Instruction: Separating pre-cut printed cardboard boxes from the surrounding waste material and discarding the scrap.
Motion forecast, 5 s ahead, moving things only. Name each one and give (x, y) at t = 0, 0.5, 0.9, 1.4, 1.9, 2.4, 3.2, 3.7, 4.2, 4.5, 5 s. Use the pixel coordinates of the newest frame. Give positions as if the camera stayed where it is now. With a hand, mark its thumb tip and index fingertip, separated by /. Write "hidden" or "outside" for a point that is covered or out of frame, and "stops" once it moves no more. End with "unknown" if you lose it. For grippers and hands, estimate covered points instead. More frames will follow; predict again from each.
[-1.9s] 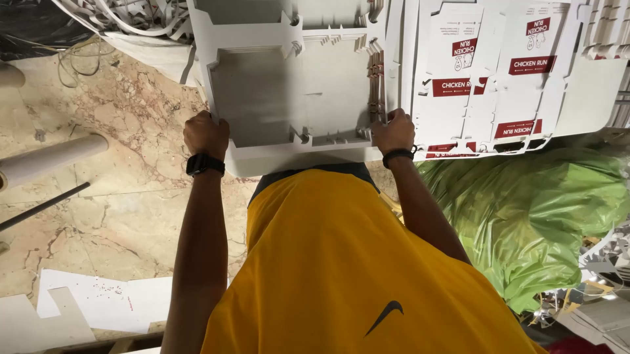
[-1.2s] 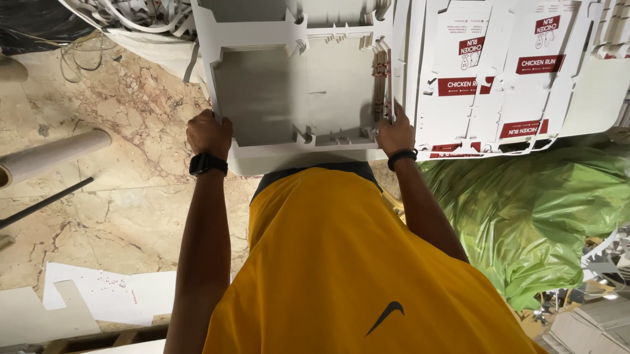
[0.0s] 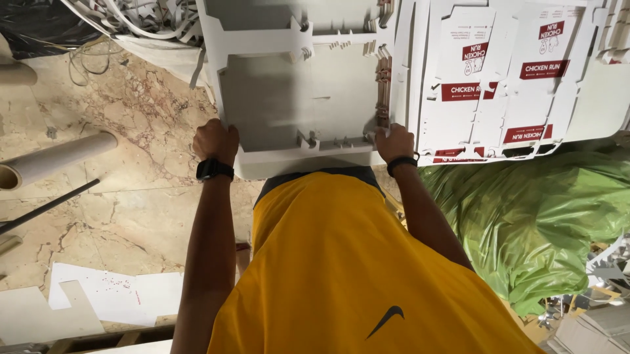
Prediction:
stack of white cardboard cut-out frames: (300, 45) (297, 38) (301, 44) (299, 42) (299, 38) (297, 38) (286, 36) stops
left hand: (230, 130)/(222, 133) (246, 172)/(234, 130) (240, 167)/(239, 134) (230, 149)/(235, 137) (234, 165)/(235, 135) (235, 158)/(236, 136) (235, 159)/(237, 136) (338, 187)/(315, 171) (406, 190)/(387, 174) (413, 159)/(397, 156) (427, 158)/(411, 157)
right hand: (377, 130)/(387, 131) (359, 47)/(359, 22) (362, 43)/(359, 34) (353, 46)/(358, 41) (367, 51)/(354, 10) (399, 108)/(408, 86) (454, 179)/(464, 170) (572, 88)/outside (566, 87)/(589, 67) (546, 88)/(565, 77) (546, 87)/(559, 74)

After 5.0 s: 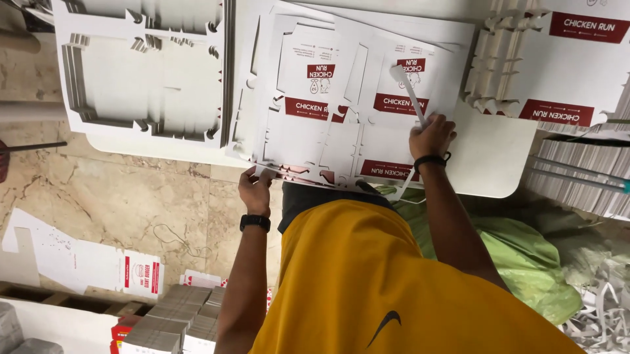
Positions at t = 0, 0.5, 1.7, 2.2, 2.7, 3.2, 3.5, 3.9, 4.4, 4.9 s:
bunch of white cardboard scrap strips: (346, 106) (340, 108) (330, 85) (324, 77) (342, 77) (325, 130) (310, 166) (328, 223) (363, 246) outside
left hand: (266, 171)/(256, 168) (258, 155)/(253, 160) (250, 132)/(248, 122) (255, 79)/(250, 74) (301, 121)/(317, 112) (336, 199)/(348, 196) (326, 249)/(343, 188) (334, 254)/(341, 230) (368, 281)/(393, 260) outside
right hand: (419, 131)/(431, 121) (404, 110)/(415, 99) (397, 85)/(405, 79) (370, 98)/(375, 86) (348, 94)/(355, 83) (343, 157)/(354, 137) (337, 212)/(331, 209) (352, 261)/(361, 238) (346, 250)/(377, 228) outside

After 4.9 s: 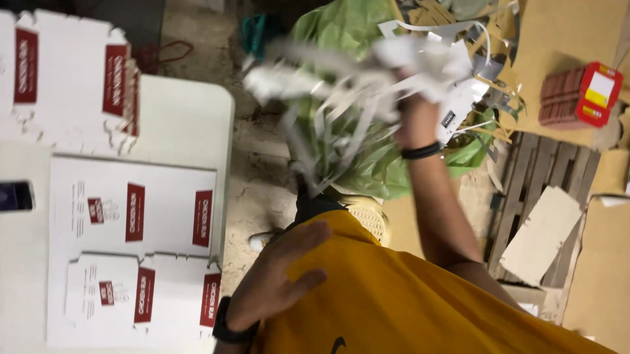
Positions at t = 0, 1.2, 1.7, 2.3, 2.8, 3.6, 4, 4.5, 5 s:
green plastic bag: (369, 123) (311, 83) (325, 92) (331, 80) (334, 73) (306, 22) stops
cut-out Chicken Run box blank: (144, 293) (144, 293) (144, 293) (152, 289) (146, 286) (133, 312) (145, 292) (146, 295) (39, 347)
left hand: (324, 270)/(327, 230) (349, 155)/(340, 166) (265, 184)/(253, 166) (210, 315)/(200, 332) (194, 331)/(193, 338) outside/(185, 347) (188, 328)/(191, 333) (200, 313)/(211, 308) outside
right hand: (410, 71)/(410, 70) (279, 132)/(283, 110) (268, 342)/(256, 318) unknown

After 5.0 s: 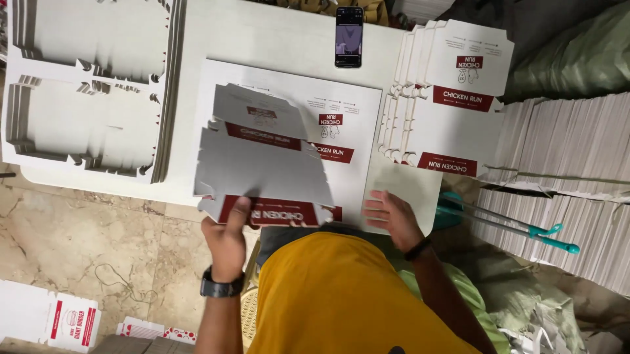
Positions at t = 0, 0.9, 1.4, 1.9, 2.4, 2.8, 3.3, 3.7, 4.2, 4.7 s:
cut-out Chicken Run box blank: (263, 148) (528, 89) (458, 100) stops
stack of printed Chicken Run sheets: (310, 143) (310, 143) (310, 143) (288, 146) stops
left hand: (252, 193)/(252, 202) (308, 232)/(300, 209) (240, 215)/(228, 204) (212, 198)/(189, 188) (217, 201)/(196, 192) (206, 195)/(189, 189) (202, 194)/(186, 187) (207, 192)/(195, 187) (201, 186)/(192, 178) (207, 177)/(196, 172)
right hand: (386, 192)/(372, 193) (557, 141)/(565, 119) (422, 194)/(427, 190) (347, 220)/(365, 210) (346, 221)/(370, 211) (334, 226)/(361, 213) stops

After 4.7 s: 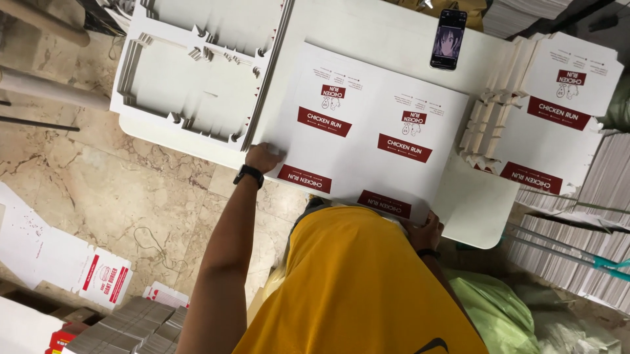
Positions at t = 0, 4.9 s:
left hand: (284, 154)/(271, 148) (283, 9)/(273, 2)

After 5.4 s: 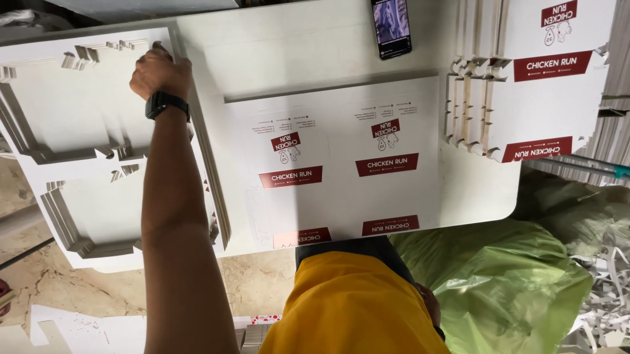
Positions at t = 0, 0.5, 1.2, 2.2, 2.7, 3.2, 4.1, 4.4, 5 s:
stack of white cardboard cut-out frames: (106, 164) (106, 164) (106, 162) (163, 280) (163, 280) hidden hidden hidden hidden
stack of printed Chicken Run sheets: (339, 169) (339, 169) (339, 169) (338, 174) (340, 186) (350, 201) (361, 197) (357, 197) (355, 187)
left hand: (176, 62)/(174, 65) (174, 66)/(165, 61) (184, 72)/(162, 61) (403, 296)/(405, 288) (390, 255)/(383, 250) (386, 244)/(381, 238) (388, 239)/(389, 233) (386, 229)/(387, 227) (392, 237)/(388, 231)

